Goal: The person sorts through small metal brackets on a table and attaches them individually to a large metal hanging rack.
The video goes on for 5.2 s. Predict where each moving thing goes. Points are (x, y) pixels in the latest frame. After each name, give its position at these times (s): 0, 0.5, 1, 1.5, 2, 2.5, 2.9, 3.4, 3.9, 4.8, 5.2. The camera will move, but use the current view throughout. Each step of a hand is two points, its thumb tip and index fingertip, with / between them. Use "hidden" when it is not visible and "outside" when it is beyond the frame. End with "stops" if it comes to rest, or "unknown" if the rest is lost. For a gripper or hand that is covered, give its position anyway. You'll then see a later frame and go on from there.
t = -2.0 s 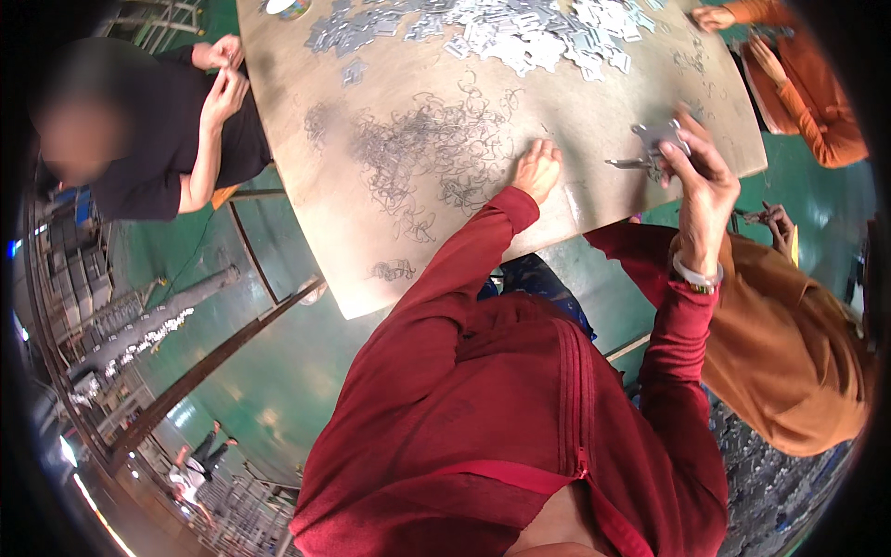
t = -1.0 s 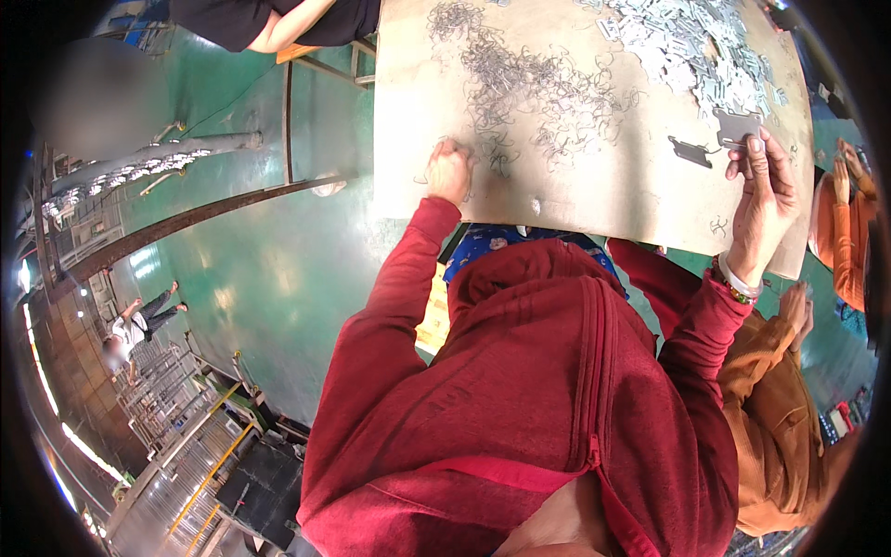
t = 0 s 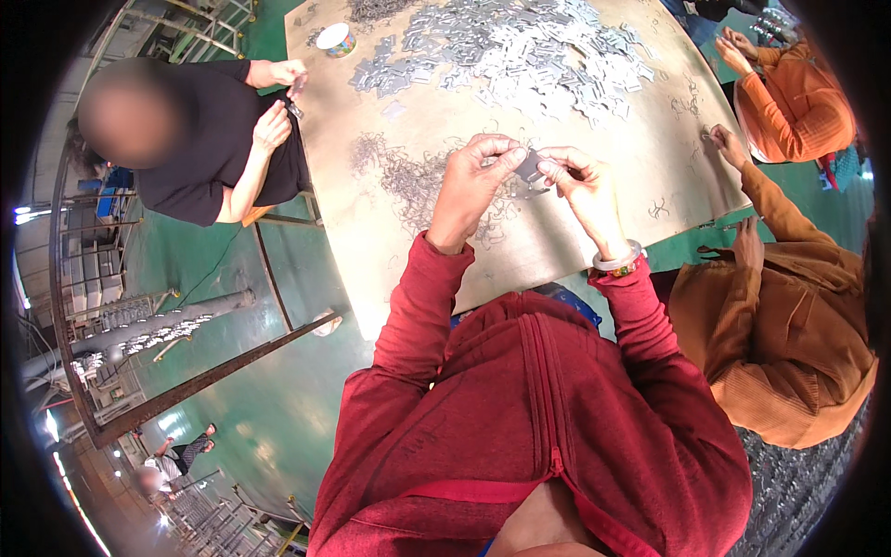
chain of metal brackets and wire hooks: (529, 167) (516, 169) (518, 167) (582, 172) (585, 178) (558, 203) (560, 207) (568, 196) (512, 176) (515, 166) (514, 157)
flat metal bracket: hidden hidden (601, 120) (596, 126) (601, 134) (563, 161) (583, 168) (594, 154) (517, 160) (516, 157) hidden
left hand: (519, 155)/(519, 146) (499, 162)/(502, 155) (502, 172)/(499, 162) (574, 164)/(573, 160) (581, 174)/(580, 167) (549, 197)/(548, 192) (505, 219)/(493, 195) (428, 266)/(432, 258) (488, 170)/(491, 163) (502, 154)/(504, 149) (494, 159)/(493, 155)
right hand: (544, 167)/(539, 156) (595, 133)/(595, 123) (600, 128)/(600, 117) (592, 145)/(592, 101) (603, 138)/(603, 114) (569, 159)/(563, 144) (587, 179)/(590, 158) (594, 163)/(600, 144) (531, 159)/(524, 151) (556, 139)/(543, 133) (562, 111)/(570, 101)

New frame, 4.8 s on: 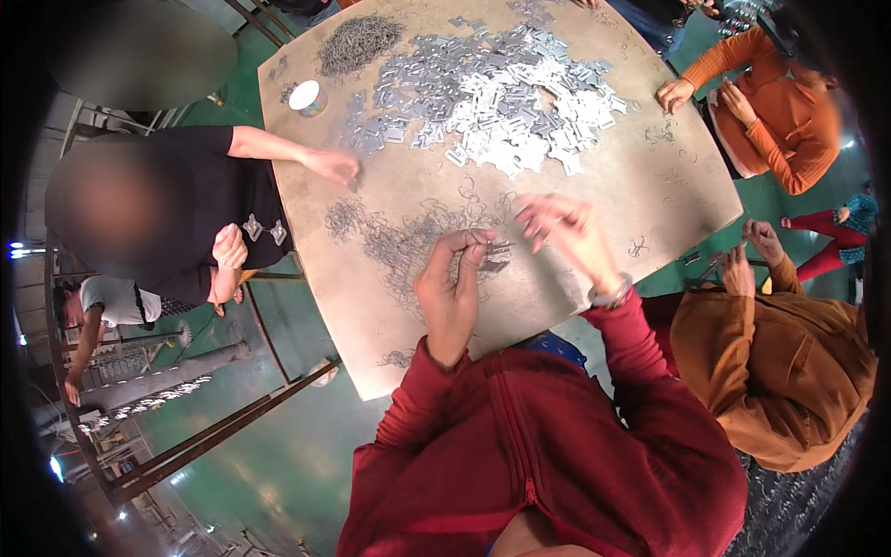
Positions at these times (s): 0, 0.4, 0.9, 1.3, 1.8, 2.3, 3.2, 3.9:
chain of metal brackets and wire hooks: (494, 258) (492, 253) (506, 235) (521, 262) (541, 235) (501, 255) (495, 212) (435, 287)
flat metal bracket: hidden (555, 143) (513, 162) (532, 186) (574, 173) (522, 199) (485, 177) (439, 259)
left hand: (480, 246)/(482, 240) (473, 257)/(471, 253) (494, 220)/(494, 216) (514, 248)/(505, 234) (421, 323)/(418, 316) (386, 309)/(385, 298) (466, 156)/(471, 147) (407, 237)/(396, 225)
right hand: (535, 214)/(521, 206) (541, 157)/(549, 145) (517, 182)/(505, 145) (532, 202)/(527, 153) (606, 167)/(589, 144) (555, 178)/(538, 163) (511, 174)/(498, 160) (598, 174)/(606, 162)

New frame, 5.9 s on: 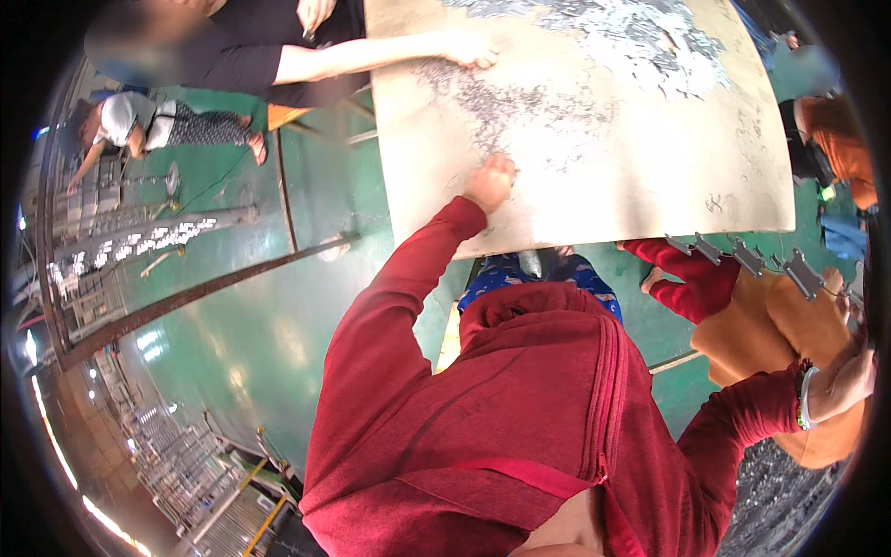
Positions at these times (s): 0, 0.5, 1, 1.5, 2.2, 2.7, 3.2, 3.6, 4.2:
chain of metal brackets and wire hooks: (752, 259) (735, 317) (726, 311) (734, 293) (686, 269) (703, 271) (718, 273) (707, 276) (678, 272)
flat metal bracket: (856, 309) (759, 325) (735, 306) (736, 289) hidden hidden hidden hidden hidden
flat metal bracket: hidden hidden hidden hidden (660, 84) (701, 150) (741, 238) (729, 269) (710, 277)
left hand: (503, 175)/(506, 168) (549, 96)/(550, 91) (743, 303)/(743, 299) (731, 291)/(735, 291) (699, 300)/(706, 295) (714, 279)/(718, 281) (717, 261)/(716, 258) (692, 270)/(694, 249) (525, 169)/(526, 161)

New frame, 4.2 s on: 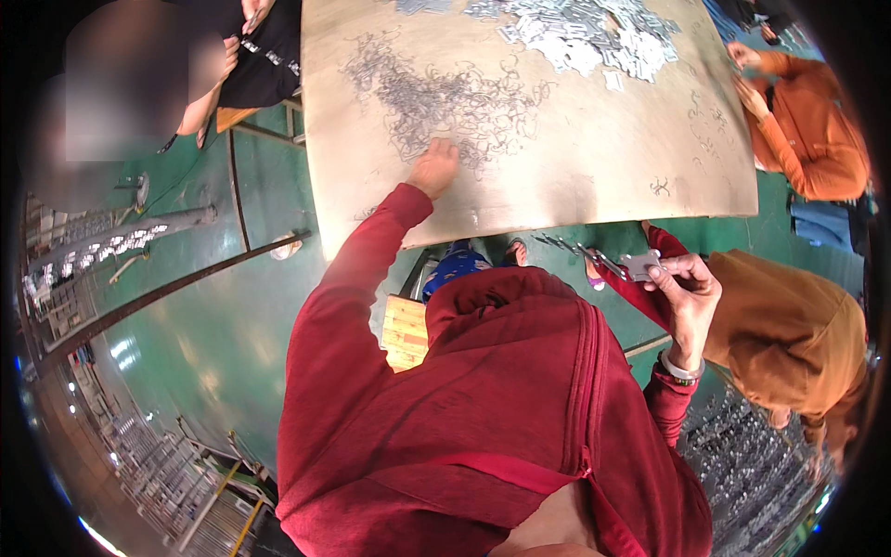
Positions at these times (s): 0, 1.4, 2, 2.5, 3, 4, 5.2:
chain of metal brackets and wire hooks: (601, 259) (651, 276) (671, 263) (689, 276) (609, 237) (650, 277) (596, 267)
flat metal bracket: (640, 265) (662, 269) (679, 256) hidden hidden hidden hidden
flat metal bracket: hidden hidden hidden hidden (604, 75) (668, 243) (649, 285)
left hand: (450, 159)/(451, 150) (673, 256)/(671, 254) (686, 247)/(685, 250) (685, 283)/(690, 279) (630, 305)/(643, 302) (650, 276)/(654, 272) (483, 172)/(486, 166)
right hand: (655, 270)/(664, 269) (669, 272)/(670, 264) (682, 267)/(683, 259) (703, 263)/(697, 253) (598, 81)/(608, 82) (681, 250)/(683, 235) (656, 297)/(669, 292)

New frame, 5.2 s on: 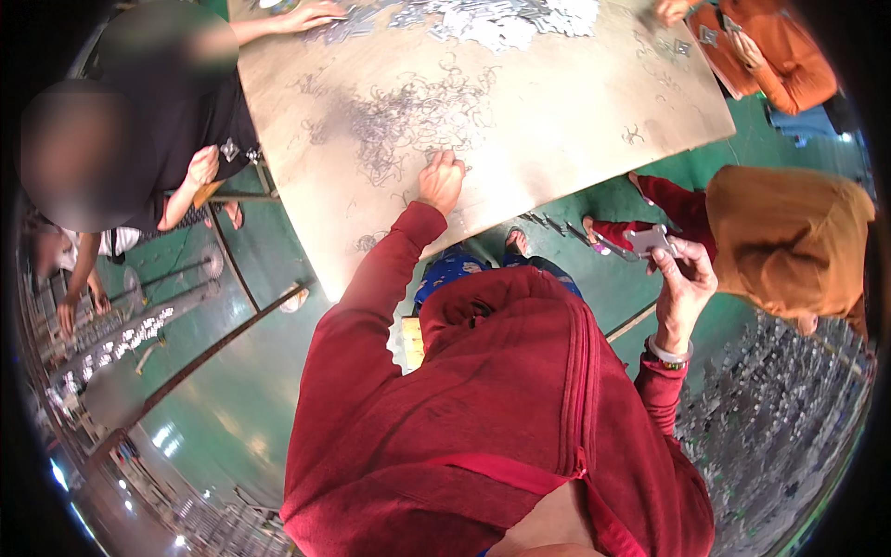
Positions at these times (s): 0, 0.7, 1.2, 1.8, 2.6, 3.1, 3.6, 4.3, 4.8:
chain of metal brackets and wire hooks: (592, 238) (640, 254) (641, 266) (635, 266) (679, 331) (683, 481) (664, 543) (618, 542) (612, 524)
flat metal bracket: (649, 241) (685, 247) (675, 259) (657, 257) (690, 321) (696, 467) (676, 556) hidden hidden
left hand: (459, 175)/(460, 169) (440, 114)/(438, 112) (410, 119)/(410, 114) (571, 139)/(569, 137) (699, 310)/(701, 304) (717, 479)/(726, 481) (743, 382)/(747, 385) (684, 401)/(683, 410) (686, 384)/(684, 392)
right hand: (659, 252)/(670, 243) (691, 261)/(701, 254) (682, 272)/(693, 267) (661, 268)/(673, 254) (685, 332)/(697, 328) (709, 467)/(716, 473) outside outside outside

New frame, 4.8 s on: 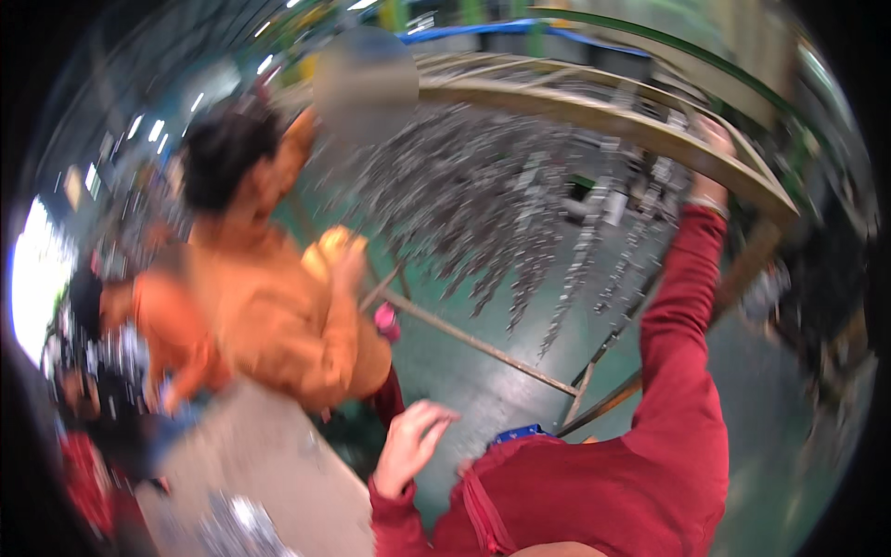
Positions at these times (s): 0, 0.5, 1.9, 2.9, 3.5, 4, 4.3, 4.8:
chain of metal brackets and wire hooks: (643, 285) (649, 228) hidden hidden hidden hidden hidden hidden
flat metal bracket: hidden hidden hidden (295, 548) outside outside (299, 550) outside
left hand: (443, 424)/(452, 418) (421, 427)/(427, 421) (374, 528)/(371, 532) outside outside outside outside outside
right hand: (698, 121)/(698, 113) (690, 114)/(687, 114) (373, 270)/(390, 258) (299, 549)/(283, 545) outside outside (293, 553)/(296, 553) (305, 545)/(299, 541)

